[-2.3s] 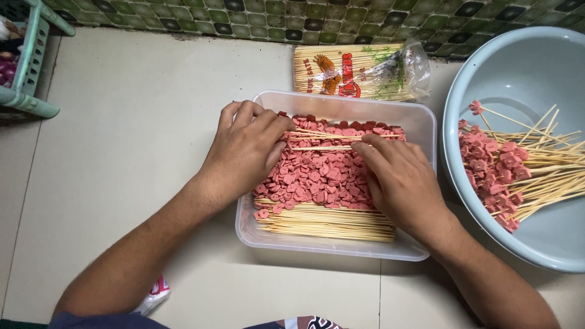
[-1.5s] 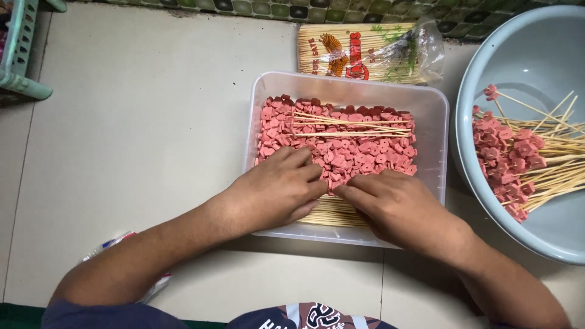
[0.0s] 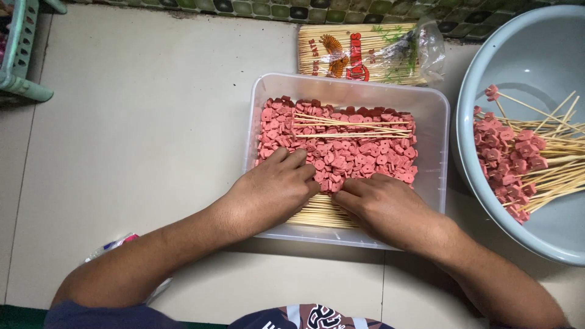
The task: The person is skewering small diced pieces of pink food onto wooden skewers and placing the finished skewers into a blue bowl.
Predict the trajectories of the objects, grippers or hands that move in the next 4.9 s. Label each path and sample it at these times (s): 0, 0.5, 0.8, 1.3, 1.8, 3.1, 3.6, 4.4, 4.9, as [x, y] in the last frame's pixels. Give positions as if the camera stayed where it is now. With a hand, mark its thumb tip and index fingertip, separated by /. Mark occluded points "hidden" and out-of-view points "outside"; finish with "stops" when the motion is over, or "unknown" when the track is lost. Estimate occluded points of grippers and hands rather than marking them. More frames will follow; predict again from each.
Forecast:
left hand: [306, 196]/[310, 189] [303, 195]/[309, 188] [303, 194]/[309, 188] [303, 195]/[308, 186] [302, 190]/[304, 187] [320, 167]/[316, 160] [296, 151]/[290, 148] [289, 146]/[288, 147] [287, 158]/[297, 157]
right hand: [348, 205]/[343, 205] [349, 202]/[345, 204] [348, 202]/[345, 201] [346, 204]/[345, 200] [348, 202]/[347, 198] [365, 176]/[342, 162] [366, 172]/[348, 156] stops

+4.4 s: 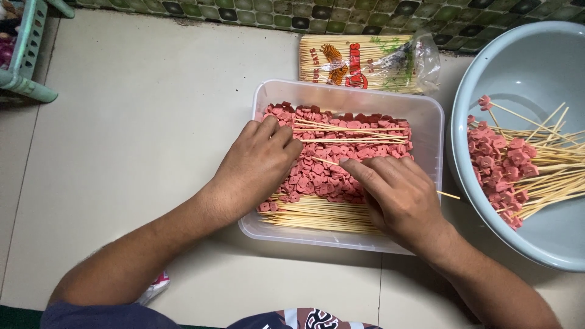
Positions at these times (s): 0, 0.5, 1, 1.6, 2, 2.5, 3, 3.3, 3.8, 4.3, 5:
thin wooden skewer: [386, 177] [385, 178] [385, 178] [386, 176] [387, 176] [389, 174] [388, 175] [389, 175] [391, 174] [391, 174] [365, 140]
small pink food slice: hidden hidden hidden hidden hidden [315, 149] [319, 146] [320, 149] [321, 152] [319, 156] [296, 137]
left hand: [289, 151]/[288, 151] [286, 162]/[296, 161] [286, 164]/[298, 166] [294, 166]/[305, 159] [297, 173]/[305, 166] [311, 153]/[316, 145] [312, 150]/[316, 141] [314, 160]/[314, 146] [313, 157]/[316, 146] [313, 164]/[316, 154] [287, 139]/[287, 132]
right hand: [360, 177]/[345, 162] [362, 177]/[345, 162] [363, 179]/[346, 163] [363, 176]/[347, 164] [365, 176]/[348, 163] [370, 172]/[354, 162] [367, 171]/[352, 161] [368, 171]/[354, 160] [369, 171]/[354, 160] [367, 170]/[351, 162] [387, 151]/[377, 140]

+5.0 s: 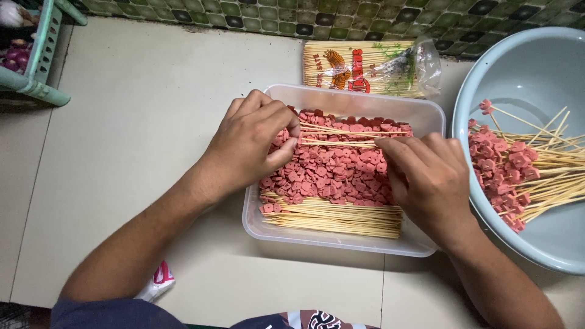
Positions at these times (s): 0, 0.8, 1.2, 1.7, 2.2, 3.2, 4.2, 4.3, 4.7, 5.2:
thin wooden skewer: [367, 143] [357, 139] [354, 140] [354, 140] hidden hidden hidden hidden hidden hidden
left hand: [290, 142]/[290, 135] [285, 136]/[283, 133] [284, 138]/[282, 135] [286, 139]/[284, 130] [331, 194]/[337, 175] [304, 213]/[309, 196] [303, 206]/[303, 197] [303, 203]/[304, 196] [303, 206]/[305, 194] [321, 185]/[317, 172]
right hand: [388, 154]/[378, 143] [375, 167]/[359, 142] [369, 172]/[355, 146] [365, 170]/[358, 146] [369, 179]/[360, 163] [345, 214]/[346, 208] [347, 211]/[350, 209] [346, 210]/[349, 208] [350, 210]/[353, 207] [370, 190]/[381, 192]

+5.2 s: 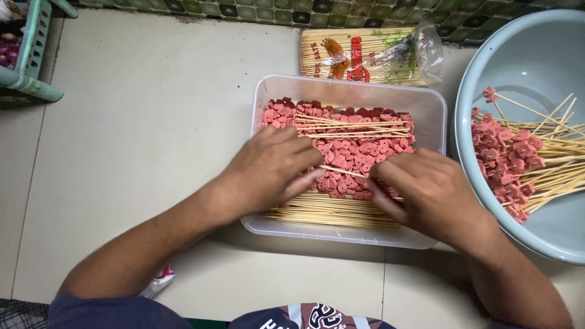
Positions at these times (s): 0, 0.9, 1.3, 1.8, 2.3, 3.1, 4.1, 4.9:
thin wooden skewer: [388, 182] [403, 181] [406, 182] [405, 183] [408, 179] [406, 179] [403, 182] [360, 134]
small pink food slice: hidden hidden hidden hidden [327, 159] [329, 158] [330, 165] [292, 131]
left hand: [321, 177]/[316, 164] [309, 169]/[306, 164] [290, 164]/[296, 164] [295, 163]/[293, 168] [321, 161]/[319, 157] [325, 166]/[325, 159] [324, 167]/[322, 164] [286, 128]/[283, 122]
right hand: [372, 181]/[382, 183] [363, 180]/[357, 171] [365, 180]/[357, 170] [366, 181]/[354, 170] [370, 174]/[363, 163] [367, 172]/[363, 163] [364, 178]/[358, 169] [385, 144]/[373, 135]

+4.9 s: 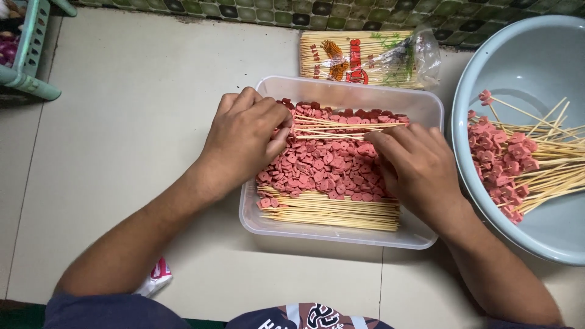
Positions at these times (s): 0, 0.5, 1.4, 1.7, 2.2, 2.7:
left hand: [286, 129]/[283, 124] [282, 131]/[279, 129] [282, 142]/[279, 136] [281, 140]/[280, 131] [321, 175]/[316, 167] [317, 192]/[317, 180]
right hand: [383, 146]/[371, 137] [375, 158]/[360, 137] [369, 163]/[354, 136] [367, 164]/[355, 139] [362, 162]/[354, 140] [361, 165]/[352, 144]

